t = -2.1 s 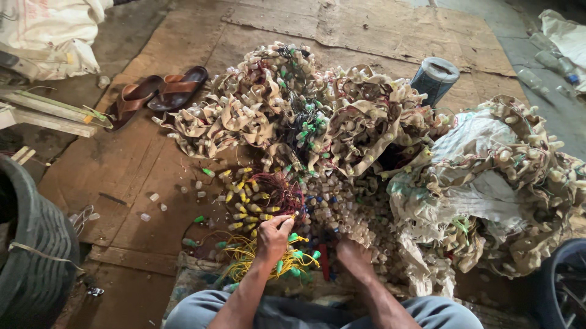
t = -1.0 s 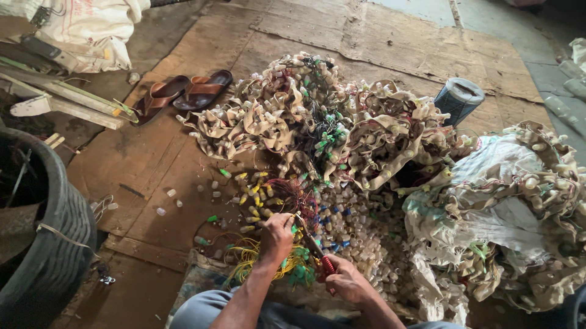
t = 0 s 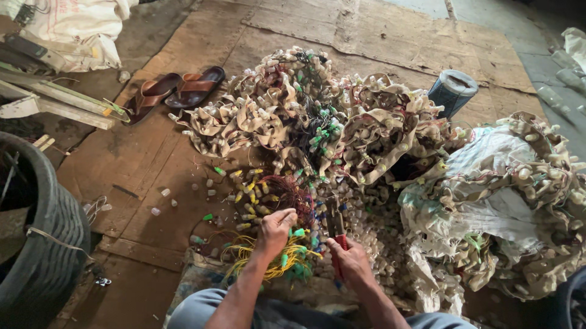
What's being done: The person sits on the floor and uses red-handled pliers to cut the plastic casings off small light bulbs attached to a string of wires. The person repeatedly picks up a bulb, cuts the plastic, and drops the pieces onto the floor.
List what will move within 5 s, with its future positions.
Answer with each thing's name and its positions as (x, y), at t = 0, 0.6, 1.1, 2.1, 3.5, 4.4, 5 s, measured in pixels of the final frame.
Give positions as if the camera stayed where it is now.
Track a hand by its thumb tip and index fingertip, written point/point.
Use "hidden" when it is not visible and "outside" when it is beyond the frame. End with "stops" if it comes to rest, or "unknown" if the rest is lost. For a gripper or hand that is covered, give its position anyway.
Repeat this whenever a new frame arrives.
red-handled pliers: (337, 235) (334, 239) (349, 256) stops
yellow wire string with green bulbs: (273, 257) (273, 256) (290, 252) (264, 249) stops
left hand: (293, 215)/(294, 212) (303, 273)/(283, 254) (290, 248)/(296, 238) (319, 242)/(315, 227) (309, 238)/(311, 233) (313, 240)/(312, 232) (305, 244)/(310, 224)
right hand: (329, 239)/(330, 249) (331, 251)/(332, 252) (311, 244)/(307, 237) (326, 230)/(322, 227) (328, 237)/(324, 231) (318, 236)/(314, 233) (318, 238)/(313, 234)

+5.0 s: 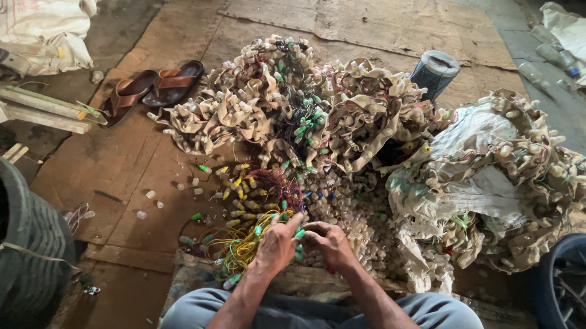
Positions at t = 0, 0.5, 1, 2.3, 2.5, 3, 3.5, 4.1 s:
red-handled pliers: (331, 254) (331, 254) (331, 254) (323, 228) (311, 241) (307, 242) (305, 238) (329, 226)
left hand: (294, 239)/(299, 219) (301, 228)/(304, 226) (302, 230)/(300, 224) (286, 217)/(284, 212) (279, 209)/(276, 204) (281, 215)/(279, 208) (280, 211)/(278, 205) (270, 213)/(268, 199)
right hand: (307, 232)/(303, 229) (314, 227)/(309, 223) (313, 235)/(308, 223) (319, 242)/(321, 241) (325, 265)/(319, 258) (314, 266)/(315, 259) (304, 254)/(298, 250) (326, 234)/(324, 234)

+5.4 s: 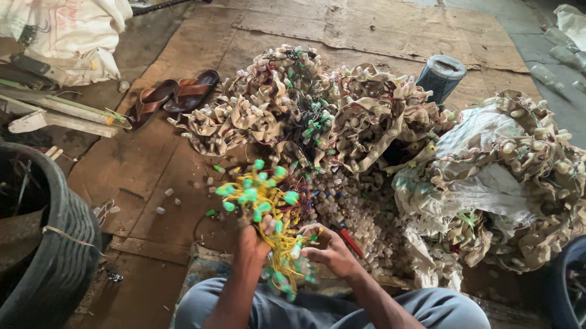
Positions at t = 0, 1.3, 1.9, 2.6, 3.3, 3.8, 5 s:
yellow wire string with green bulbs: (270, 224) (309, 242) (355, 224) (273, 234) (266, 234) stops
left hand: (252, 205)/(258, 207) (272, 214)/(278, 201) (338, 272)/(337, 260) (306, 236)/(317, 239) (307, 242)/(306, 238) (306, 231)/(308, 225) (322, 234)/(317, 216)
right hand: (302, 252)/(303, 235) (302, 255)/(297, 243) (335, 216)/(339, 219) (340, 217)/(341, 205) (327, 228)/(322, 229) (345, 236)/(345, 216) (333, 222)/(329, 228)

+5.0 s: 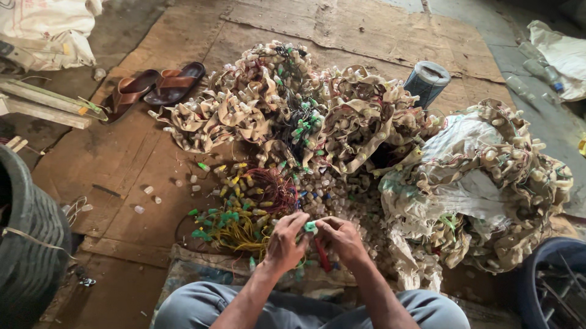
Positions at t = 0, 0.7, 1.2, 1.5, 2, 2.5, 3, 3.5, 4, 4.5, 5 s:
red-handled pliers: (321, 250) (321, 250) (321, 250) (321, 250) (321, 250) (323, 241) (322, 230) (303, 238) (294, 242) (294, 242) (298, 239)
yellow wire string with green bulbs: (249, 236) (251, 235) (249, 235) (250, 235) (249, 236) (249, 237) (248, 236) (245, 241) (235, 243) stops
left hand: (309, 234)/(305, 216) (306, 233)/(305, 229) (309, 231)/(305, 232) (306, 233)/(305, 233) (302, 231)/(301, 222) (301, 226)/(300, 224) (291, 220)/(293, 223) (271, 210)/(278, 207) (270, 212)/(277, 212) stops
right hand: (320, 223)/(316, 228) (317, 221)/(312, 227) (326, 228)/(321, 224) (331, 226)/(321, 217) (324, 220)/(321, 218) (332, 235)/(333, 231) (329, 235)/(331, 238) (316, 267)/(304, 251) (313, 269)/(303, 256) (312, 267)/(304, 256) (311, 258)/(307, 255)

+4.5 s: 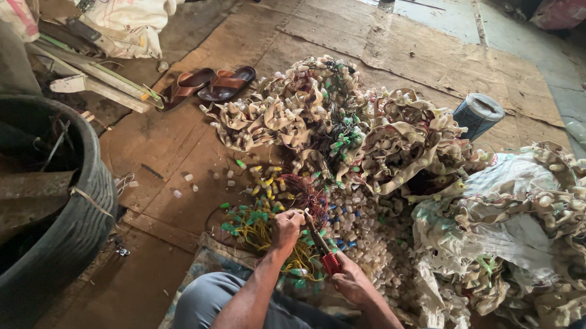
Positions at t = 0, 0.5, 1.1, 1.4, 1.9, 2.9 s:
red-handled pliers: (322, 249) (325, 247) (347, 240) (356, 238) (347, 245) (349, 267)
yellow wire string with green bulbs: (264, 238) (267, 237) (268, 239) (270, 238) (274, 235) (276, 234)
left hand: (301, 217)/(307, 218) (301, 218)/(307, 217) (302, 212)/(308, 213) (304, 209)/(309, 211) (305, 209)/(301, 217) (332, 240)/(335, 231)
right hand: (335, 278)/(328, 265) (334, 268)/(330, 264) (340, 246)/(340, 256) (351, 249)/(349, 251) (335, 255)/(337, 234) (342, 240)/(338, 235)

